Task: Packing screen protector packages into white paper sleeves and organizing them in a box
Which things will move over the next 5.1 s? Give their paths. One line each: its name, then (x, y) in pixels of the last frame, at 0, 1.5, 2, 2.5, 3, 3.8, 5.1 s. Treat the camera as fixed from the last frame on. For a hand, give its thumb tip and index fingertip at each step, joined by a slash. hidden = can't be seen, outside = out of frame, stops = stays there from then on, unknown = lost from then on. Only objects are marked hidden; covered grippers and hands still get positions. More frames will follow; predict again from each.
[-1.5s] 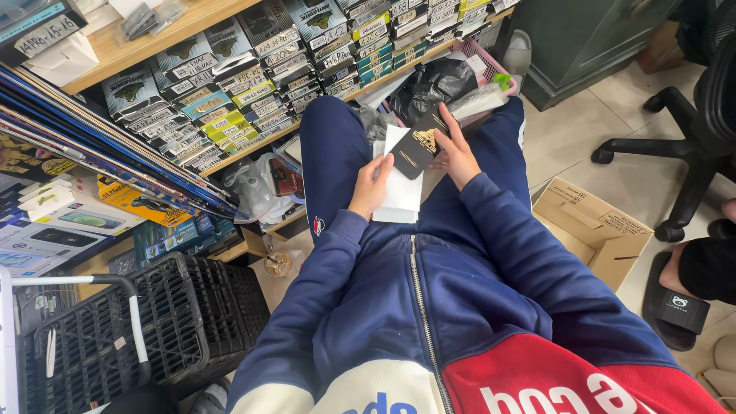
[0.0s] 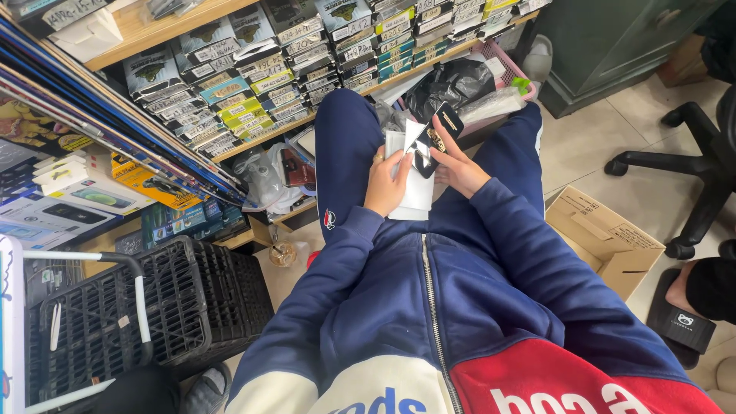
left hand: (412, 156)/(409, 153) (398, 153)/(405, 152) (395, 151)/(401, 150) (409, 152)/(416, 153) stops
right hand: (429, 153)/(432, 121) (434, 148)/(424, 136) (421, 168)/(409, 163) (452, 132)/(459, 108) (440, 141)/(440, 118) (441, 141)/(448, 117) (435, 145)/(431, 126)

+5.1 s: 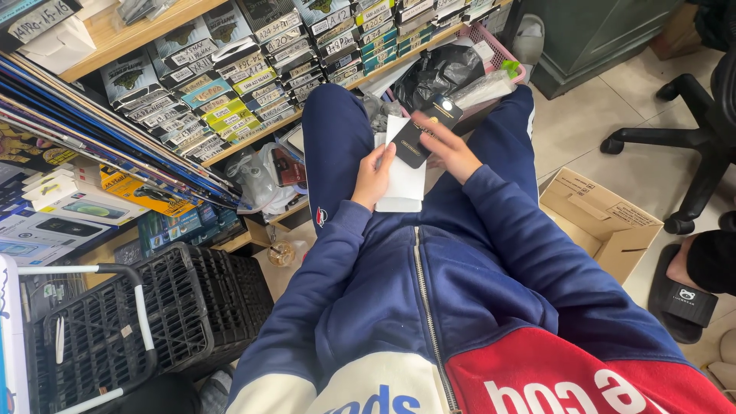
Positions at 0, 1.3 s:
black screen protector package with gold logo: (424, 130) (456, 102)
left hand: (395, 144)/(403, 147) (414, 156)/(410, 156)
right hand: (422, 135)/(418, 116) (464, 105)/(460, 105)

